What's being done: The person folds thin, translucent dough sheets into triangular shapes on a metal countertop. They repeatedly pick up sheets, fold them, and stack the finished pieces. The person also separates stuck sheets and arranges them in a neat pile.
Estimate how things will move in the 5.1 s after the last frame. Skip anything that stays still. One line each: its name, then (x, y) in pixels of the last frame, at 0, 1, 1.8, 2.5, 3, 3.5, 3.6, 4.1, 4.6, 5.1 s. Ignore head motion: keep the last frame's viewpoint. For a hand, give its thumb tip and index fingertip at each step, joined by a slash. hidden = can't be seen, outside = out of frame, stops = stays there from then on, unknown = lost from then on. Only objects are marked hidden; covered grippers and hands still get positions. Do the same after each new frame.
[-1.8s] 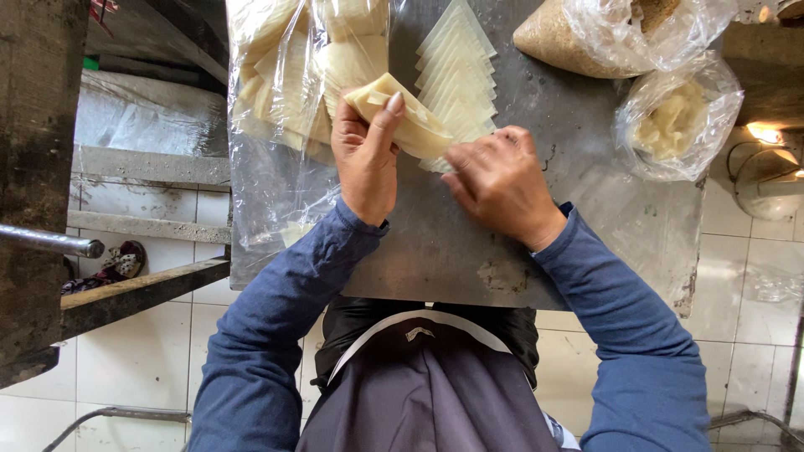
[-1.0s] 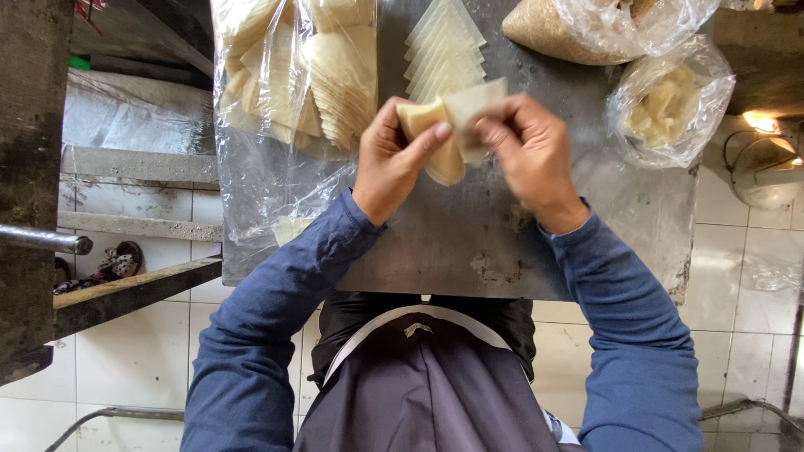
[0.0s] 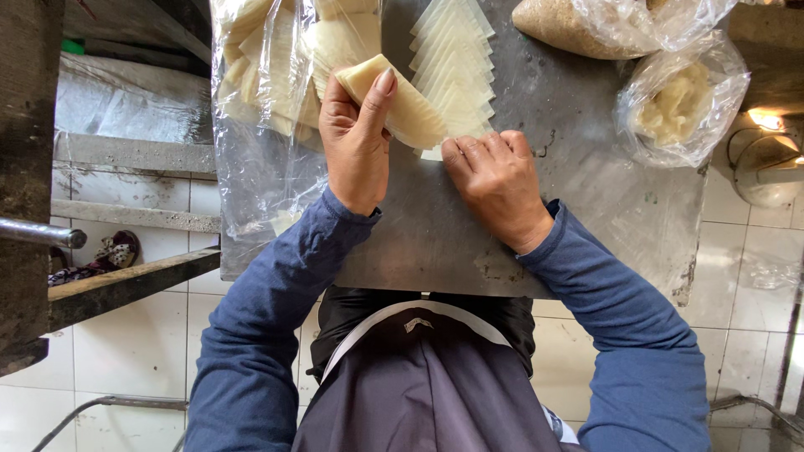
folded bunch of dough sheets: (392, 100) (458, 117) (450, 123) (458, 125) (458, 125) (460, 124) (459, 122) (450, 121) (455, 119) (460, 120)
left hand: (381, 80)/(376, 70) (454, 130)/(460, 110) (458, 132)/(456, 114) (454, 131)/(456, 116) (455, 132)/(456, 115) (455, 131)/(456, 116) (453, 129)/(455, 114) (452, 126)/(452, 112) (449, 128)/(456, 109) (451, 127)/(458, 108)
right hand: (456, 162)/(447, 142) (472, 139)/(486, 109) (469, 147)/(479, 124) (482, 133)/(485, 121) (480, 135)/(486, 126) (480, 134)/(488, 129) (483, 129)/(492, 125) (470, 143)/(476, 129) (463, 151)/(481, 123) (480, 132)/(485, 119)

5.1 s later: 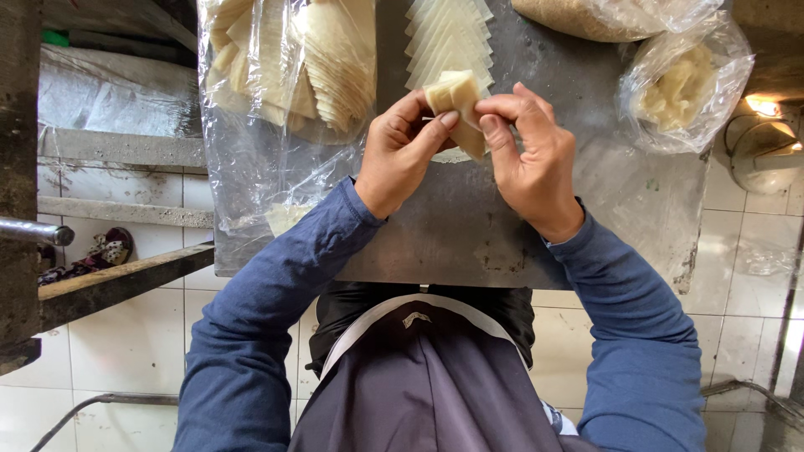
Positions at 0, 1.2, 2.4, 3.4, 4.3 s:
folded bunch of dough sheets: (459, 108) (393, 77) (400, 84) (454, 108) (453, 118)
translucent triangular dough sheet: hidden (454, 127) (445, 142) (447, 160) hidden
left hand: (448, 116)/(455, 96) (378, 70)/(379, 61) (387, 72)/(389, 68) (453, 120)/(458, 101) (457, 120)/(452, 109)
right hand: (479, 120)/(484, 107) (459, 130)/(455, 122) (440, 174)/(432, 166) (465, 133)/(477, 96) (477, 124)/(475, 106)

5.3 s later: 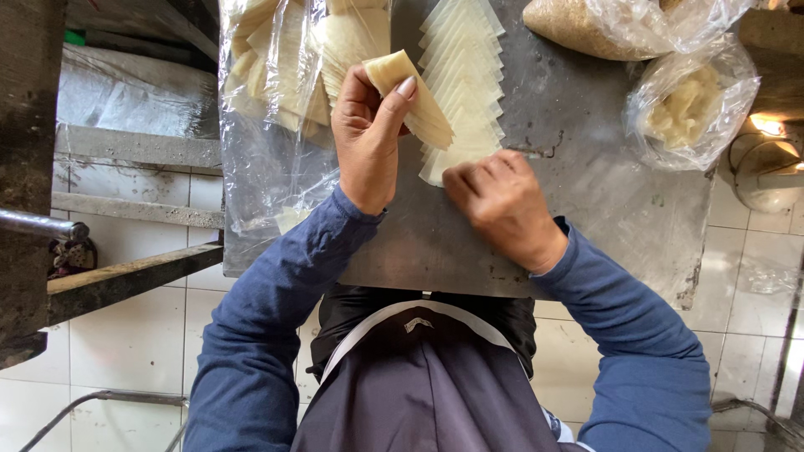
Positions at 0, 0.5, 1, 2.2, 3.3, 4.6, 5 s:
folded bunch of dough sheets: (411, 95) (414, 99) (417, 99) (469, 125) (419, 102) (439, 115) (479, 128)
translucent triangular dough sheet: (460, 156) (457, 163) (457, 164) (462, 183) hidden hidden hidden
translucent triangular dough sheet: hidden hidden hidden hidden (466, 149) (461, 194) (461, 194)
left hand: (406, 85)/(397, 77) (409, 87)/(400, 80) (414, 89)/(405, 83) (474, 138)/(473, 123) (415, 88)/(406, 83) (441, 109)/(436, 100) (479, 145)/(480, 123)
right hand: (459, 185)/(457, 178) (453, 203)/(446, 190) (452, 204)/(444, 188) (479, 156)/(494, 121) (465, 176)/(460, 167) (486, 165)/(484, 152) (487, 149)/(501, 121)

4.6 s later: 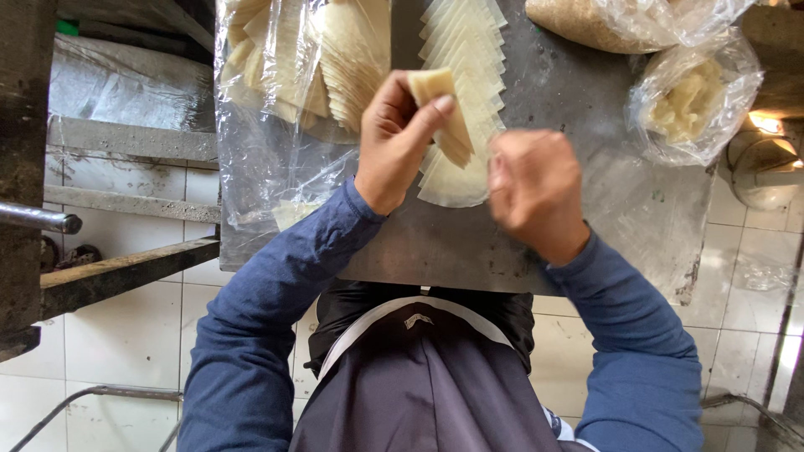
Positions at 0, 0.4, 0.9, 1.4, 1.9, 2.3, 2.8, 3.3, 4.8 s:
folded bunch of dough sheets: (442, 110) (483, 124) (477, 129) (477, 130) (480, 136) (478, 137) (478, 134) (483, 133) (486, 141)
left hand: (445, 104)/(440, 95) (482, 141)/(484, 118) (484, 139)/(478, 122) (479, 135)/(475, 122) (473, 130)/(476, 125) (472, 128)/(475, 128) (480, 139)/(472, 132) (483, 140)/(481, 131) (479, 145)/(480, 132)
right hand: (489, 161)/(488, 147) (491, 145)/(505, 117) (499, 143)/(503, 126) (495, 146)/(499, 125) (497, 143)/(502, 130) (486, 152)/(496, 135) (493, 147)/(496, 136) (493, 149)/(497, 135) (526, 130)/(527, 130)

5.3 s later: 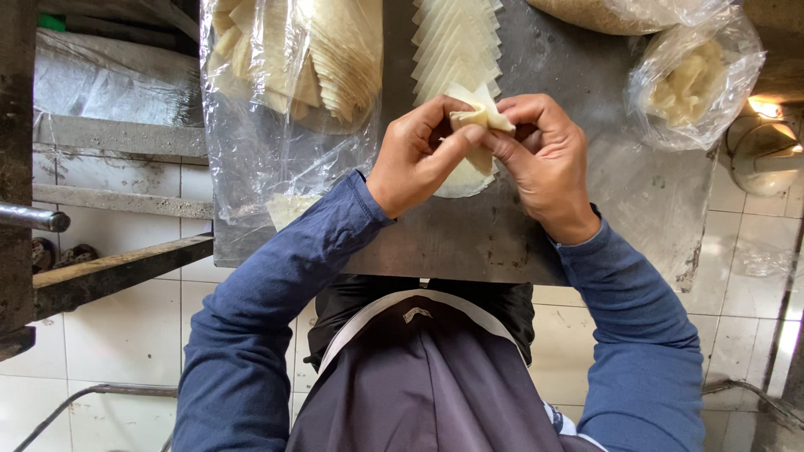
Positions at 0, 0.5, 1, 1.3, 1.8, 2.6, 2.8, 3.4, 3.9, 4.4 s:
folded bunch of dough sheets: (479, 121) (473, 121) (475, 121) (474, 125) (465, 119) (430, 86) (430, 87) (436, 90) (474, 122) (472, 138)
translucent triangular dough sheet: (499, 117) (491, 111) (493, 122) (505, 122) (512, 105) (452, 164) (455, 168) (447, 176) (450, 187) (450, 187)
left hand: (475, 134)/(476, 120) (470, 124)/(466, 114) (483, 142)/(476, 122) (476, 132)/(469, 122) (457, 110)/(454, 103) (417, 74)/(416, 67) (419, 76)/(418, 70) (428, 84)/(427, 75) (473, 140)/(474, 116) (465, 139)/(463, 119)
right hand: (487, 136)/(499, 119) (496, 134)/(494, 120) (502, 129)/(500, 124) (515, 117)/(512, 120) (526, 103)/(532, 95) (456, 198)/(443, 178) (449, 202)/(438, 186) (441, 210)/(437, 189) (481, 151)/(498, 118) (504, 134)/(505, 119)

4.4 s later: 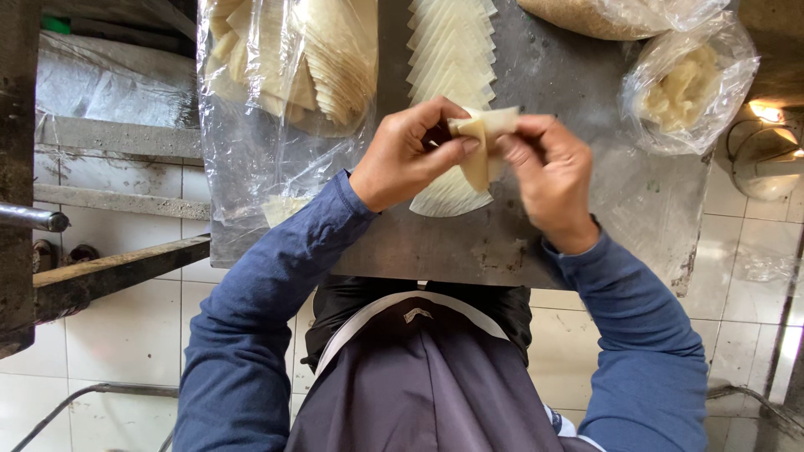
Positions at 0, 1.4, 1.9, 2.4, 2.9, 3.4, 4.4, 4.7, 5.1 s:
folded bunch of dough sheets: (472, 143) (443, 89) (483, 137) (429, 73) (423, 73) (430, 77) (475, 118) (472, 121) (470, 128)
translucent triangular dough sheet: (501, 129) (449, 195) (449, 195) (449, 195) hidden hidden hidden hidden hidden
translucent triangular dough sheet: hidden hidden hidden (499, 150) (454, 196) (452, 199) stops
left hand: (466, 144)/(464, 125) (443, 101)/(445, 84) (475, 150)/(479, 122) (434, 85)/(430, 72) (422, 73)/(415, 62) (430, 76)/(423, 65) (464, 126)/(463, 107) (464, 128)/(462, 112) (466, 133)/(464, 118)
right hand: (504, 139)/(505, 125) (467, 200)/(473, 182) (481, 177)/(497, 129) (512, 155)/(506, 143) (460, 231)/(445, 214) (458, 239)/(444, 221) (472, 147)/(482, 122) (483, 142)/(486, 131) (482, 138)/(488, 131)

